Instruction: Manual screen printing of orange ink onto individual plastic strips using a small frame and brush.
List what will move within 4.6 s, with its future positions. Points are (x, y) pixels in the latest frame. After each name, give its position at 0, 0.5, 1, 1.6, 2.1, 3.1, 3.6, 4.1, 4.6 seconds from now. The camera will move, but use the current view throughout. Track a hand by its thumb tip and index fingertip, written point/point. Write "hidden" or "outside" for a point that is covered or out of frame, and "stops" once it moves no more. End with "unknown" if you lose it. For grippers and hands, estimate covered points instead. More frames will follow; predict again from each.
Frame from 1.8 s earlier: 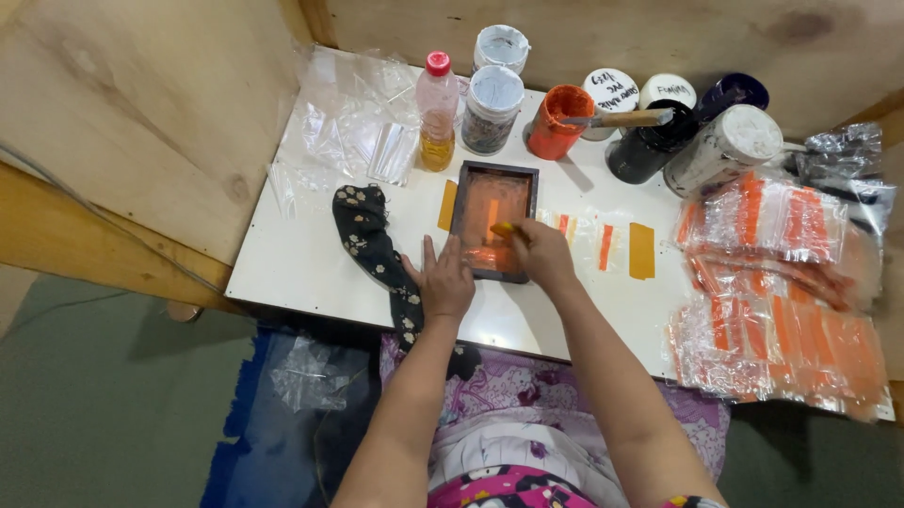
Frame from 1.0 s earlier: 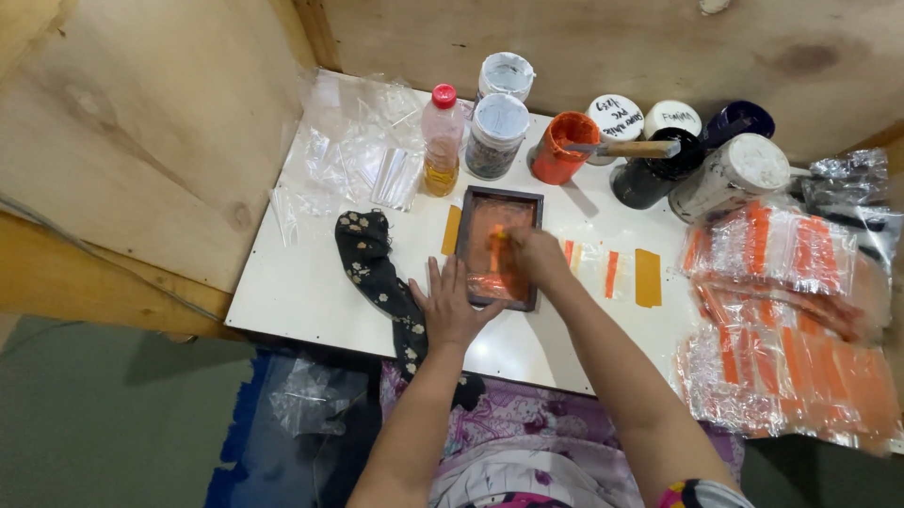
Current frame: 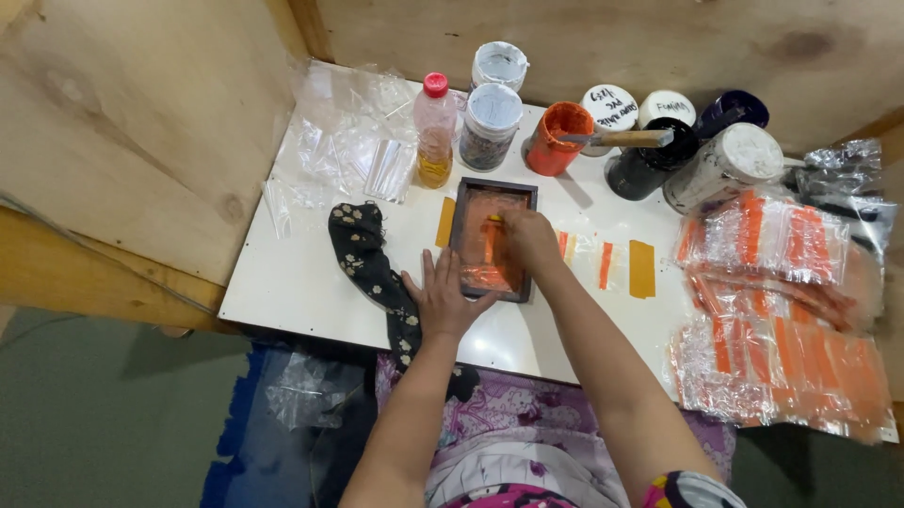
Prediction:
small yellow squeegee: (496, 219) (500, 213) (484, 254) (506, 237) (485, 274) (499, 252) (499, 202) (481, 250) (512, 199)
right hand: (504, 227)/(503, 223) (505, 219)/(503, 213) (492, 281)/(490, 262) (512, 237)/(512, 229) (500, 271)/(494, 273) (503, 259)/(503, 252) (506, 208)/(501, 203) (491, 259)/(484, 252) (520, 205)/(516, 199)

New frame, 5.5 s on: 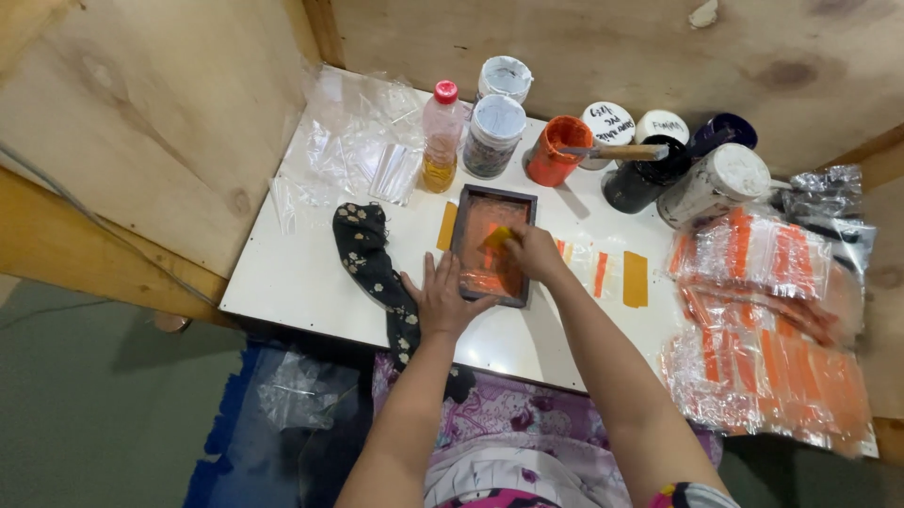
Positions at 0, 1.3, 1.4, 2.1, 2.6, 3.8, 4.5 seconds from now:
small yellow squeegee: (499, 238) (479, 249) (476, 256) (482, 285) (483, 287) (496, 284) (499, 287)
left hand: (501, 297)/(456, 259) (495, 294)/(452, 256) (492, 293)/(453, 255) (470, 286)/(454, 251) (433, 258)/(446, 240) (432, 263)/(448, 249) (436, 252)/(431, 234)
right hand: (504, 243)/(505, 237) (490, 261)/(483, 257) (482, 281)/(481, 262) (479, 299)/(484, 279) (522, 283)/(536, 276) (522, 282)/(522, 286) (523, 284)/(525, 280)

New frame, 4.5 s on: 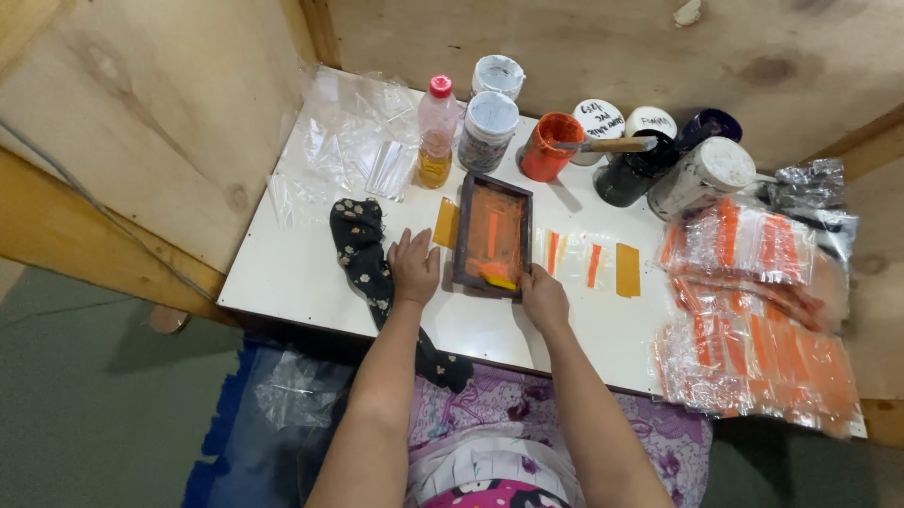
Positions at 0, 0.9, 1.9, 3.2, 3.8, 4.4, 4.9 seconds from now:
dark wooden screen printing frame: (493, 234) (502, 241) (495, 237) (362, 249) (349, 264) (364, 264) (364, 264)
small yellow squeegee: (499, 281) hidden hidden hidden hidden (357, 311) (357, 311)
black floral cloth: (379, 288) (379, 288) (379, 288) (389, 342) (554, 342) (566, 330) (592, 325)
left hand: (437, 247)/(431, 230) (551, 275)/(488, 224) (547, 266)/(485, 207) (419, 271)/(333, 215) (404, 283)/(329, 234) (556, 328)/(553, 300) (518, 282)/(491, 255)
right hand: (522, 276)/(524, 274) (540, 290)/(531, 271) (538, 291)/(529, 270) (380, 343)/(386, 330) (594, 311)/(597, 321) (610, 304)/(610, 306) (640, 316)/(656, 305)

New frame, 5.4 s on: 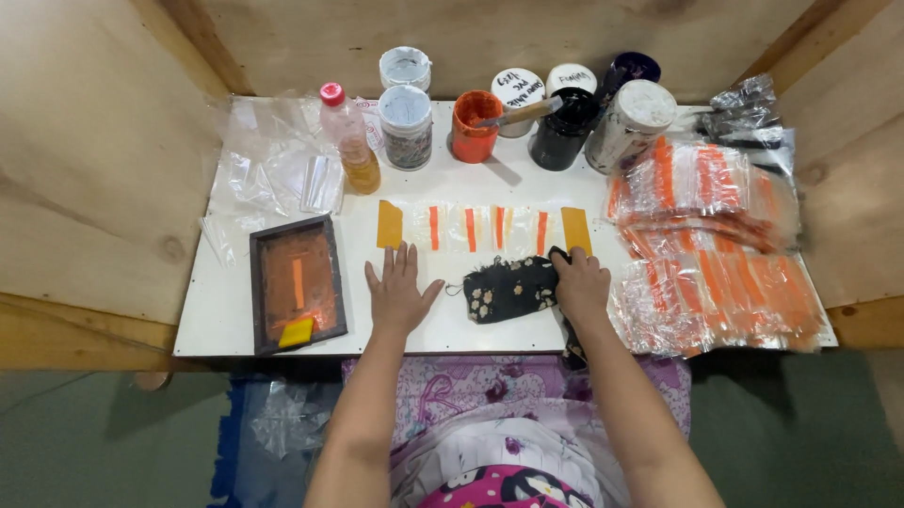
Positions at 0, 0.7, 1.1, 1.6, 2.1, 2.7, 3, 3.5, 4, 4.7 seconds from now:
black floral cloth: (528, 289) (531, 291) (539, 291) (550, 309) (540, 304) (536, 302) (536, 299) stops
left hand: (444, 278)/(414, 251) (434, 284)/(415, 257) (504, 281)/(489, 254) (541, 285)/(511, 255) (541, 290)/(510, 259) stops
right hand: (569, 277)/(554, 261) (574, 281)/(560, 263) (598, 285)/(600, 255) (551, 263)/(531, 243) (538, 271)/(507, 256) (512, 249)/(508, 244) (522, 244)/(505, 233) (535, 223)/(520, 209) (525, 260)/(504, 251) (536, 250)/(509, 246)

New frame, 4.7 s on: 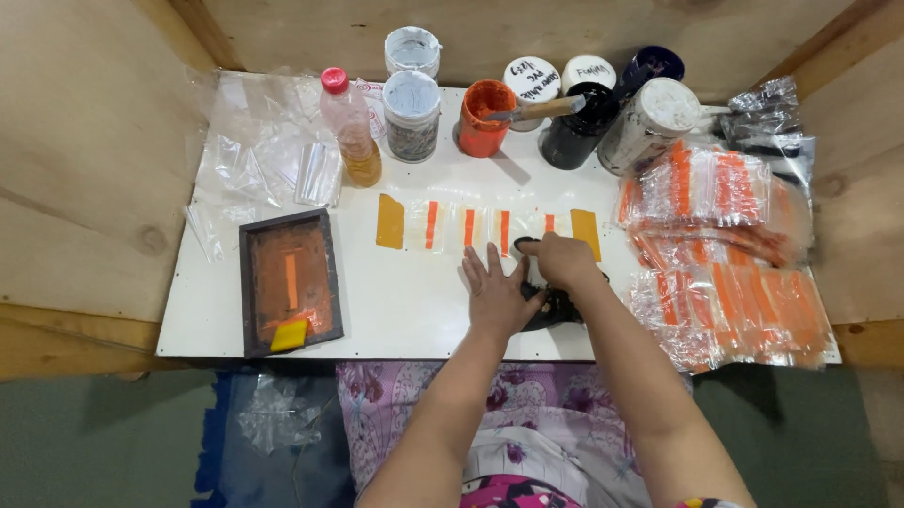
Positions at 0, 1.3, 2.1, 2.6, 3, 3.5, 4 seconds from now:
black floral cloth: (549, 302) (544, 296) (500, 319) (461, 315) (463, 318) (467, 306) (471, 305)
left hand: (547, 298)/(523, 260) (520, 276)/(508, 244) (489, 293)/(485, 289) (442, 254)/(444, 244) (461, 276)/(478, 253) (473, 262)/(484, 255) (477, 259)/(483, 254)
right hand: (546, 252)/(517, 245) (534, 254)/(532, 246) (496, 280)/(494, 276) (460, 311)/(457, 276) (492, 278)/(492, 256) (494, 278)/(493, 267) (494, 277)/(493, 264)

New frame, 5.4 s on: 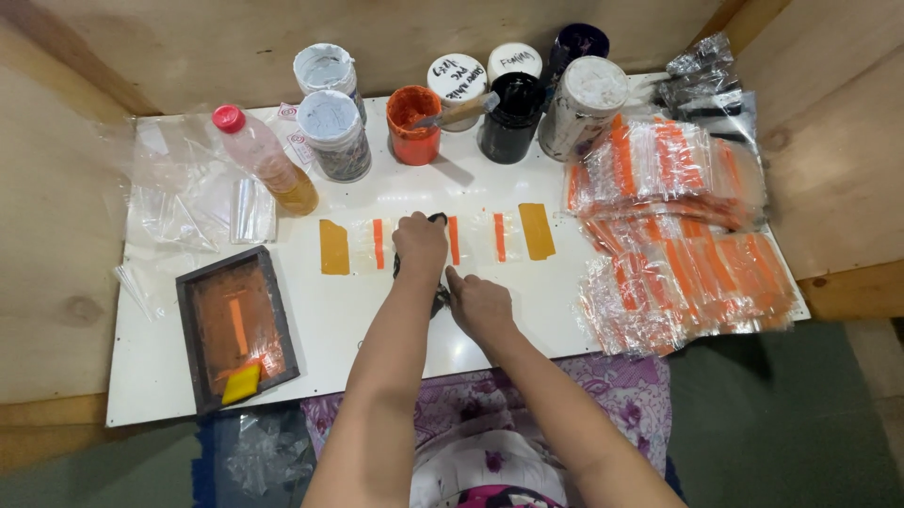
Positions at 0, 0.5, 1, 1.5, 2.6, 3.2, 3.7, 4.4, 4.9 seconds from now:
black floral cloth: (438, 294) (448, 342) (478, 320) (474, 315) (467, 337) (472, 328) (452, 338) (444, 341) (418, 346)
left hand: (435, 231)/(437, 220) (454, 298)/(460, 288) (444, 293)/(415, 257) (461, 301)/(437, 261) (454, 312)/(437, 272) (455, 311)/(439, 270) (440, 289)/(437, 264) (432, 287)/(433, 288) (385, 278)/(388, 255)
right hand: (455, 292)/(449, 274) (475, 280)/(463, 265) (551, 254)/(546, 260) (473, 263)/(484, 225) (452, 264)/(436, 251) (453, 239)/(441, 217) (441, 292)/(434, 295) (444, 284)/(447, 258) (428, 294)/(419, 281)

